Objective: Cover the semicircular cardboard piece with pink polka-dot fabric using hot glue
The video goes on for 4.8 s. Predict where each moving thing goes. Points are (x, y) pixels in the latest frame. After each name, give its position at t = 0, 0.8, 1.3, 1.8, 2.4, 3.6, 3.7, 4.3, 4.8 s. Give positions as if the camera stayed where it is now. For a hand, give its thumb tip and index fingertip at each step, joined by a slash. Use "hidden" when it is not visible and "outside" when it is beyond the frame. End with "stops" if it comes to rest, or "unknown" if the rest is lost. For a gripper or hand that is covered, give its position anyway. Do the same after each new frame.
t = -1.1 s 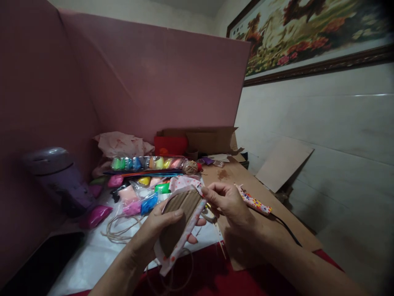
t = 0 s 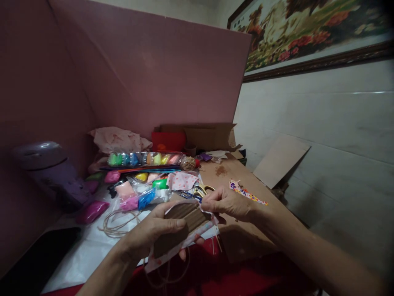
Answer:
semicircular cardboard with pink polka-dot fabric: (182, 229) (180, 227) (183, 233) (183, 231) (178, 230) (156, 188) (157, 187) (162, 189) (164, 192)
left hand: (187, 222)/(197, 203) (188, 219)/(198, 206) (190, 229)/(202, 213) (189, 224)/(199, 210) (186, 218)/(198, 209) (166, 188)/(168, 192) (167, 188)/(169, 192) (174, 192)/(178, 198) (178, 194)/(180, 198)
right hand: (201, 205)/(215, 223) (209, 195)/(205, 208) (197, 206)/(208, 217) (204, 193)/(203, 213) (203, 212)/(212, 227) (178, 208)/(176, 217) (179, 207)/(175, 217) (180, 211)/(180, 220) (183, 209)/(184, 222)

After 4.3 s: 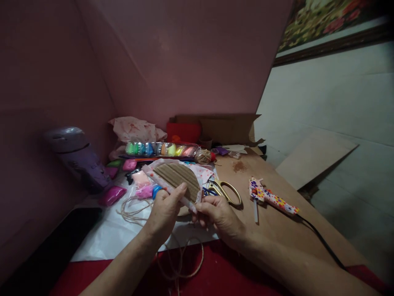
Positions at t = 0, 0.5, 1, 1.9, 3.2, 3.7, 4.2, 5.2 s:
semicircular cardboard with pink polka-dot fabric: (177, 180) (179, 183) (180, 184) (177, 187) (178, 185) (182, 191) (192, 199) (189, 196)
left hand: (189, 184)/(193, 191) (193, 187)/(196, 191) (193, 187)/(193, 192) (188, 188)/(192, 198) (185, 185)/(186, 177) (187, 184)/(190, 178) (198, 194)/(202, 189) (194, 191)/(200, 186)
right hand: (195, 205)/(194, 214) (198, 203)/(198, 216) (200, 209)/(199, 217) (197, 208)/(195, 217) (202, 203)/(199, 215) (208, 198)/(203, 216) (210, 193)/(210, 198) (210, 196)/(208, 198)

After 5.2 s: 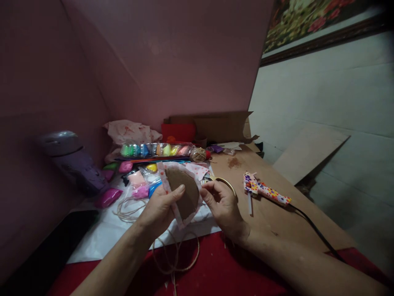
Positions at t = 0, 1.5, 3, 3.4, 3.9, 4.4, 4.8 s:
semicircular cardboard with pink polka-dot fabric: (181, 192) (175, 186) (177, 192) (177, 192) (178, 193) (180, 195) (181, 196)
floral hot glue gun: (263, 189) (263, 189) hidden (222, 207) (224, 205) (225, 201) (226, 199)
left hand: (186, 186)/(191, 181) (179, 181)/(182, 174) (182, 185)/(186, 178) (182, 185)/(186, 178) (183, 185)/(188, 179) (184, 187)/(189, 182) (187, 189)/(194, 186)
right hand: (202, 190)/(200, 192) (210, 184)/(206, 191) unknown

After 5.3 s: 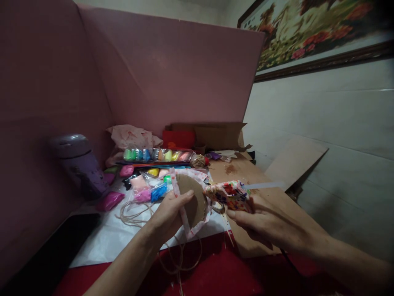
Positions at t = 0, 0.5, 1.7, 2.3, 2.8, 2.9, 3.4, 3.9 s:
floral hot glue gun: (230, 195) (231, 194) (232, 200) (235, 206) (235, 213) (236, 209) (232, 204) (235, 213)
right hand: (227, 212)/(231, 220) (228, 212)/(244, 226) (226, 213)/(234, 227) (232, 224)/(240, 240) (234, 232)/(239, 251) (233, 228)/(241, 250) (229, 223)/(239, 241) (232, 231)/(233, 247)

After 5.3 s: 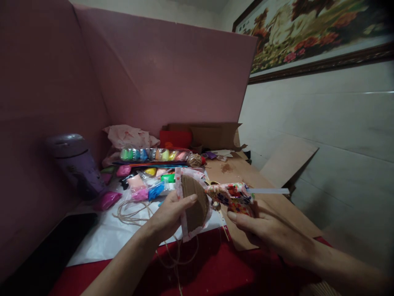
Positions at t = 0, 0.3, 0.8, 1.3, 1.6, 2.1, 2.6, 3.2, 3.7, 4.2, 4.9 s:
semicircular cardboard with pink polka-dot fabric: (193, 202) (194, 203) (195, 206) (198, 209) (199, 212) (196, 209) (198, 209) (196, 208) stops
left hand: (199, 197)/(205, 197) (199, 198)/(205, 198) (201, 203)/(210, 204) (204, 208)/(212, 207) (206, 210)/(211, 215) (203, 207)/(211, 206) (204, 208)/(210, 204) (201, 203)/(207, 200) stops
right hand: (227, 212)/(242, 226) (228, 213)/(241, 227) (225, 206)/(240, 224) (225, 206)/(243, 222) (224, 207)/(242, 226) (227, 208)/(239, 223) (227, 211)/(239, 225) (229, 211)/(248, 233) (227, 214)/(243, 231) (230, 214)/(239, 235) (232, 216)/(247, 237)

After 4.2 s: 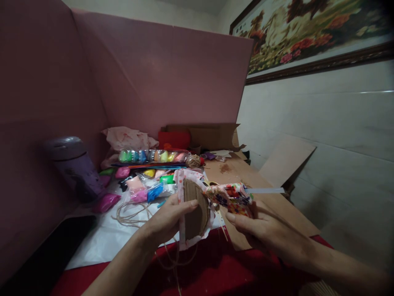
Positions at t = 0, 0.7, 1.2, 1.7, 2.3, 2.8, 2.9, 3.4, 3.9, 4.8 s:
semicircular cardboard with pink polka-dot fabric: (194, 208) (193, 206) (193, 206) (192, 204) (193, 204) (188, 200) (187, 200) (179, 190) (180, 191) (183, 192)
floral hot glue gun: (231, 197) (233, 198) (231, 198) (236, 195) (235, 189) (244, 177) (240, 184) (245, 191) stops
left hand: (198, 203)/(206, 203) (197, 201)/(204, 201) (198, 202)/(205, 200) (195, 199)/(201, 196) (197, 200)/(203, 198) (191, 194)/(195, 191) (190, 193)/(194, 190) (180, 183)/(184, 179) (179, 182)/(186, 178) (183, 185)/(189, 177)
right hand: (227, 214)/(236, 234) (230, 215)/(244, 236) (226, 217)/(243, 233) (230, 209)/(251, 234) (225, 205)/(246, 230) (244, 184)/(242, 183) (245, 190)/(240, 184) (207, 201)/(206, 211) (185, 196)/(181, 203) unknown

